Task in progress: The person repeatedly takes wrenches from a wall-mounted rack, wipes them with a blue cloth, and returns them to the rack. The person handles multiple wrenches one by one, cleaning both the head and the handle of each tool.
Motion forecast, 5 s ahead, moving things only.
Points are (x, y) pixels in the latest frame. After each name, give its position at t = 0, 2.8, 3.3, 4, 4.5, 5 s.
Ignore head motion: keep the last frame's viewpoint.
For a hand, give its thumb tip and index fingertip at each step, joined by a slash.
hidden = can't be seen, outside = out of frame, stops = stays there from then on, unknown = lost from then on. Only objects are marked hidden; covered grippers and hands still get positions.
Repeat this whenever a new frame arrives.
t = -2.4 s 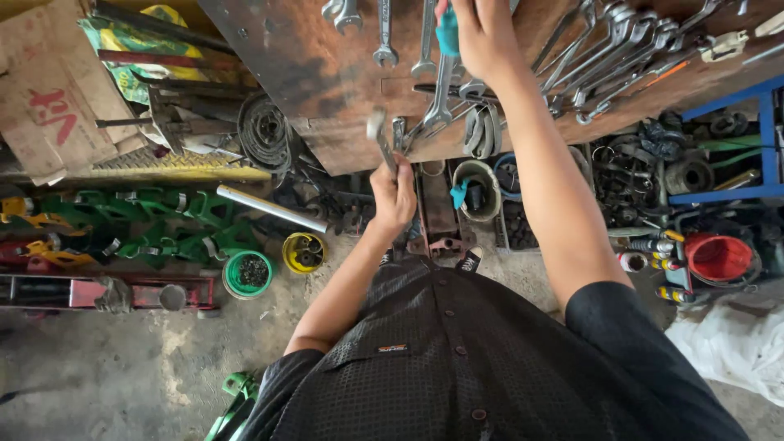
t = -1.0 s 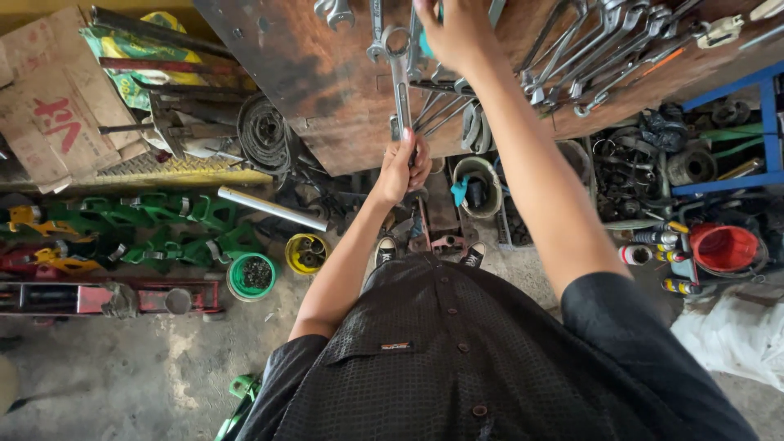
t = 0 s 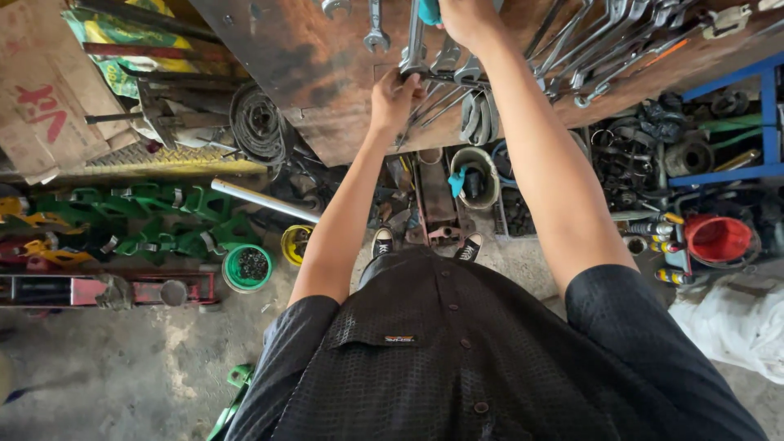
blue cloth: (429, 11) hidden hidden (460, 47) (439, 46) (424, 33)
silver combination wrench: (415, 31) (420, 38) (417, 50) (417, 50) (422, 47) (414, 40)
large silver combination wrench: hidden hidden hidden (460, 87) (454, 92) (433, 82)
left hand: (416, 76)/(417, 75) (437, 60)/(428, 63) (430, 85)/(426, 93) (423, 79)/(428, 96) (425, 73)/(428, 85) (416, 65)/(414, 73)

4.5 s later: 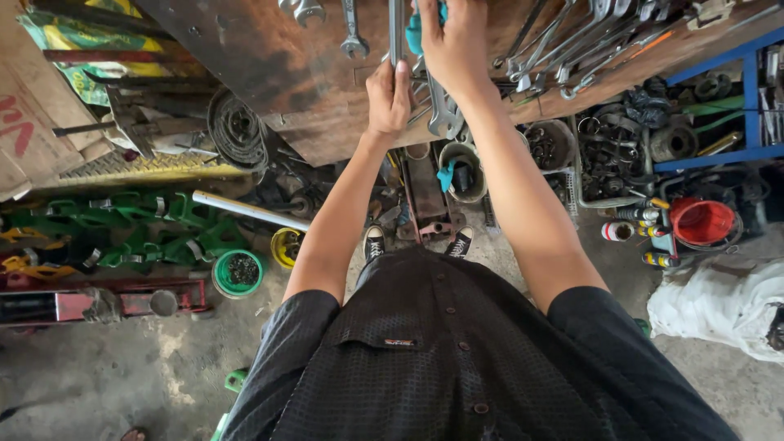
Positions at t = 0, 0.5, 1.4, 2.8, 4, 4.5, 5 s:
blue cloth: (415, 33) (400, 20) (436, 22) (526, 137) (452, 243) hidden hidden
silver combination wrench: (397, 34) (389, 27) (389, 26) (399, 55) hidden hidden hidden
large silver combination wrench: (432, 80) (412, 70) hidden (489, 139) (439, 235) (420, 217) (401, 218)
left hand: (403, 61)/(408, 74) (394, 54)/(393, 62) (399, 77)/(370, 68) (464, 202)/(459, 220) (441, 286)/(442, 300) (437, 287)/(440, 299) (426, 288)/(432, 295)
right hand: outside/(424, 2) outside (421, 1)/outside (497, 119)/(516, 116) (426, 226)/(417, 223) (416, 262)/(406, 261) (403, 265)/(402, 269)

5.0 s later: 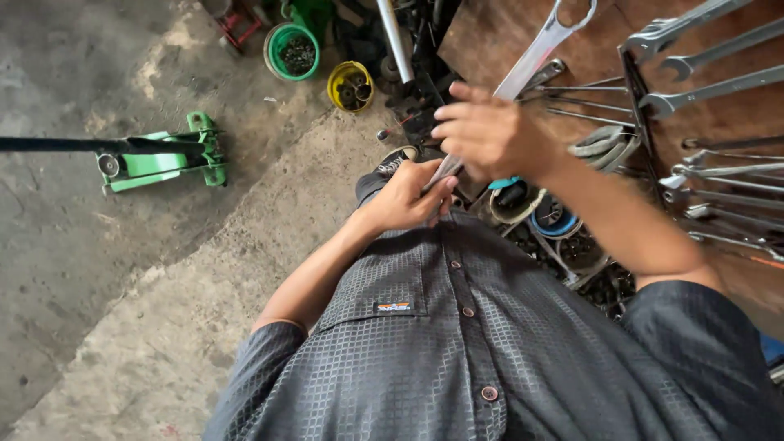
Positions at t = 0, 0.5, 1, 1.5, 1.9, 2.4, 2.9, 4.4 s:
large silver combination wrench: (505, 96) (499, 93) (503, 128) (517, 117) (506, 120) (500, 168) (499, 164) (509, 161)
left hand: (455, 177)/(449, 190) (451, 179)/(452, 189) (457, 189)/(451, 198) (453, 191)/(441, 196) (451, 228)/(446, 199) (443, 266)/(434, 236) (444, 251)/(431, 233) (442, 242)/(443, 218)
right hand: (464, 134)/(459, 139) (446, 146)/(448, 135) (580, 60)/(564, 52) (465, 146)/(461, 130) (473, 136)/(465, 128) (538, 131)/(547, 127) (505, 157)/(507, 143) (447, 207)/(444, 187)

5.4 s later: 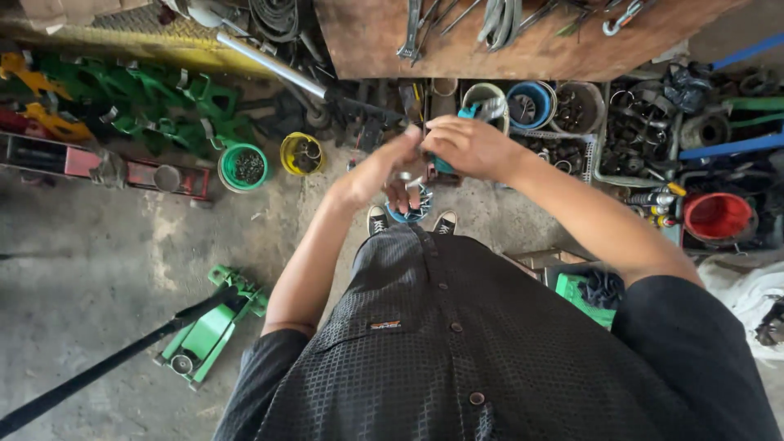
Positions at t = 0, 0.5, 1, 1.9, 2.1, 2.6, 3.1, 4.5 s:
blue cloth: (451, 137) (500, 47) (519, 53) hidden hidden (444, 102) (426, 178) (473, 111)
large silver combination wrench: (413, 165) (461, 104) (451, 116) (462, 128) (453, 118) (447, 119) (457, 125) (453, 139)
left hand: (411, 133)/(426, 175) (447, 153)/(445, 185) (425, 168)/(427, 197) (444, 208)/(431, 218) (443, 211)/(421, 213) (439, 211)/(419, 213) (439, 219)/(421, 218) (440, 231)/(421, 221)
right hand: (438, 154)/(430, 146) (483, 27)/(471, 33) (507, 43)/(512, 33) (418, 169)/(422, 157) (467, 72)/(460, 51) (436, 126)/(439, 114) (429, 195)/(421, 176) (472, 90)/(470, 85)

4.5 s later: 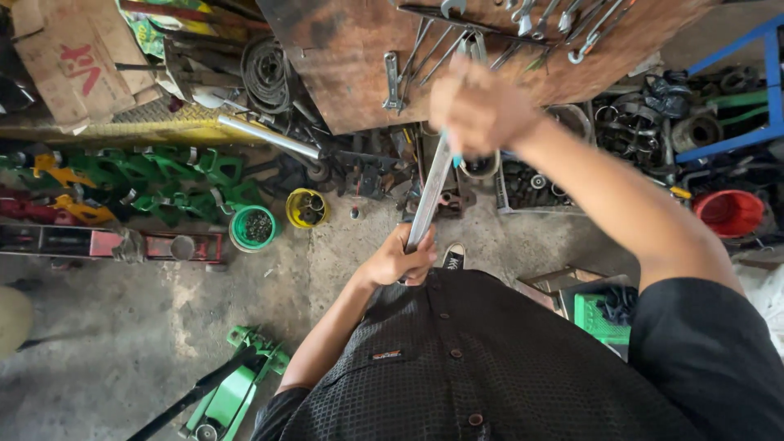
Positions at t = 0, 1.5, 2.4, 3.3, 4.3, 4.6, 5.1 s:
blue cloth: (451, 145) (424, 154) (419, 178) (419, 152) (461, 110) (427, 198) (446, 161)
large silver combination wrench: (437, 172) (436, 152) (431, 139) (426, 127) (452, 153) (454, 144) (440, 158)
left hand: (438, 258)/(418, 250) (437, 198)/(424, 180) (441, 208)/(442, 221) (434, 187)/(440, 207) (437, 212)/(446, 217) (440, 211)/(445, 215) (433, 212)/(430, 214)
right hand: (447, 127)/(445, 122) (404, 162)/(417, 172) (409, 154)/(406, 172) (421, 126)/(410, 145) (458, 109)/(452, 99) (425, 197)/(413, 180) (438, 142)/(444, 138)

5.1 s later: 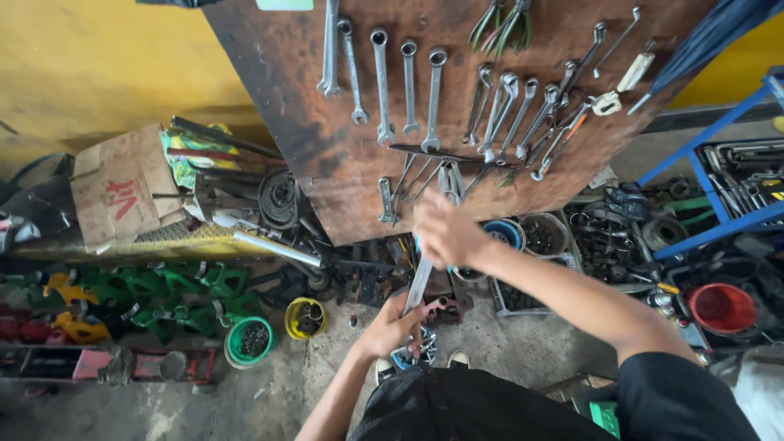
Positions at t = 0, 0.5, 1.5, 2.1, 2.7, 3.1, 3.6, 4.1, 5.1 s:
blue cloth: (431, 262) (445, 230) (401, 251) (382, 291) (421, 196) (432, 200) (444, 201) (449, 196) (446, 217)
large silver combination wrench: (428, 260) (442, 257) (405, 246) (386, 249) (403, 258) (417, 252) (423, 257) (420, 262) (407, 277)
left hand: (426, 308)/(423, 311) (437, 321)/(435, 321) (416, 303)/(413, 303) (402, 304)/(399, 307) (416, 309)/(412, 308) (416, 301)/(418, 307) (417, 305)/(419, 313) (416, 301)/(420, 313) (395, 312)/(399, 326)
right hand: (424, 247)/(429, 243) (445, 231)/(454, 225) (406, 268)/(387, 260) (395, 301)/(371, 286) (425, 192)/(418, 176) (435, 183)/(425, 191) (439, 192)/(435, 185) (460, 192)/(450, 180) (455, 192)/(444, 199)

